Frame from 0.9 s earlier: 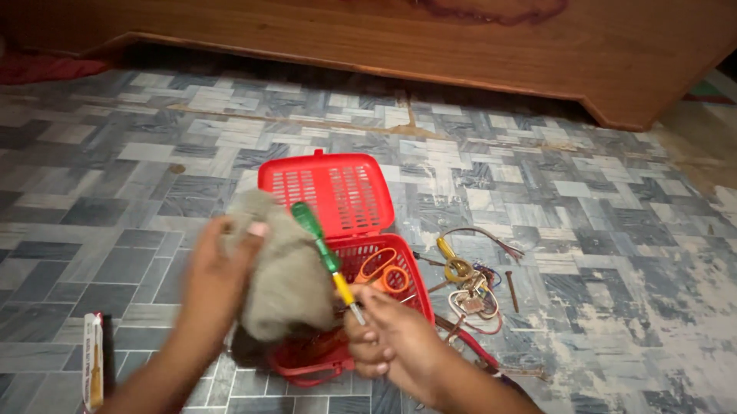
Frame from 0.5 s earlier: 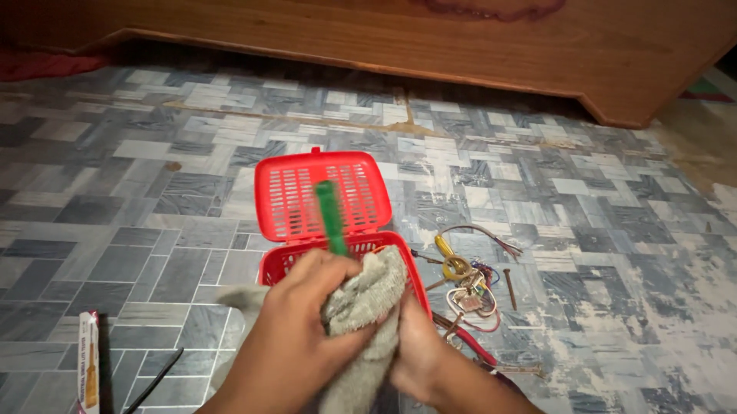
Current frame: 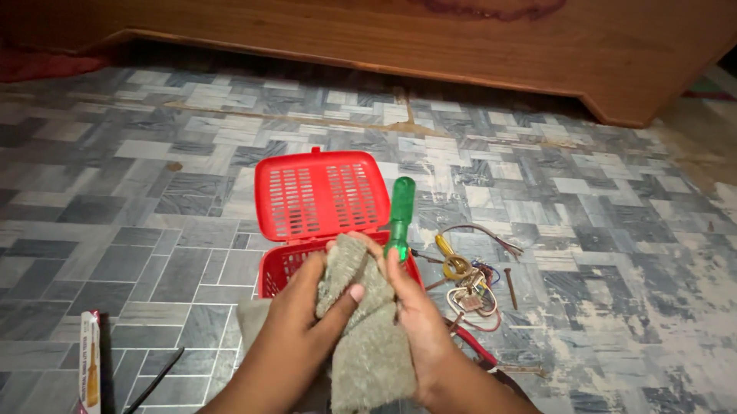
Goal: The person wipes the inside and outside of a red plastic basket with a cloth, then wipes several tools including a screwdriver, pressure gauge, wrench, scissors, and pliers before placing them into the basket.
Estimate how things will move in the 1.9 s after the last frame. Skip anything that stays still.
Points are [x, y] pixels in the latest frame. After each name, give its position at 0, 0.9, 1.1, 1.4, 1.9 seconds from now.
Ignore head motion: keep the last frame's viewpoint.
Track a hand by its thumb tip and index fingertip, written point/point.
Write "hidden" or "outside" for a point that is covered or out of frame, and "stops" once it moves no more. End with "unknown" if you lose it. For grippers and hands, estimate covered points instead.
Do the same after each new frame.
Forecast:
gray-green cloth: [363, 328] [204, 268] [209, 272] [213, 274] [215, 278]
green and yellow screwdriver: [398, 239] [358, 252] [343, 287] [328, 333] [334, 346]
left hand: [364, 296]/[350, 257] [189, 206]/[183, 199] [198, 211]/[192, 204] [202, 214]/[198, 204] [203, 216]/[201, 207]
right hand: [400, 252]/[356, 248] [395, 291]/[375, 291] [391, 300]/[376, 292] [378, 324]/[362, 314] [392, 327]/[364, 325]

